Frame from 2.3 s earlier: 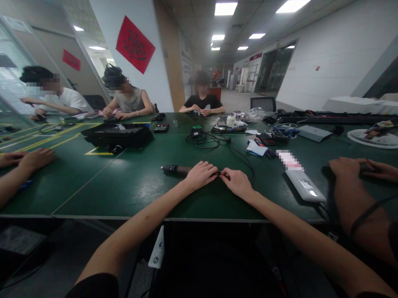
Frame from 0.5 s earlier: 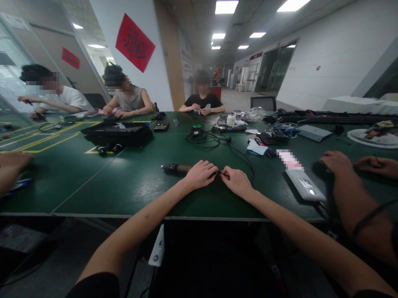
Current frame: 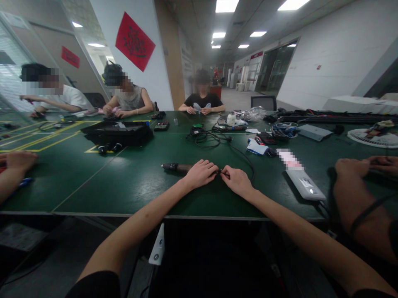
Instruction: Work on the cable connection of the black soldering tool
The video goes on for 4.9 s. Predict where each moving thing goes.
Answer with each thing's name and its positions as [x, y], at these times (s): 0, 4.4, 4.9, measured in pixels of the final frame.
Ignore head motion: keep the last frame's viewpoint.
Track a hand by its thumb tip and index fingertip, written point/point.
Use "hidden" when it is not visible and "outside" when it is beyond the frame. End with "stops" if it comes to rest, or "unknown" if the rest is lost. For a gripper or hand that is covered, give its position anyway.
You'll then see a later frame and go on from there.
left hand: [216, 175]/[216, 172] [223, 259]/[225, 244] unknown

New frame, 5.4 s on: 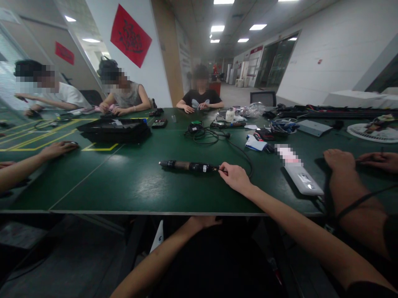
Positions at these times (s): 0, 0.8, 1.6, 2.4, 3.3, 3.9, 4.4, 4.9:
left hand: [227, 219]/[228, 207] [224, 230]/[225, 226] [214, 171]/[215, 169] stops

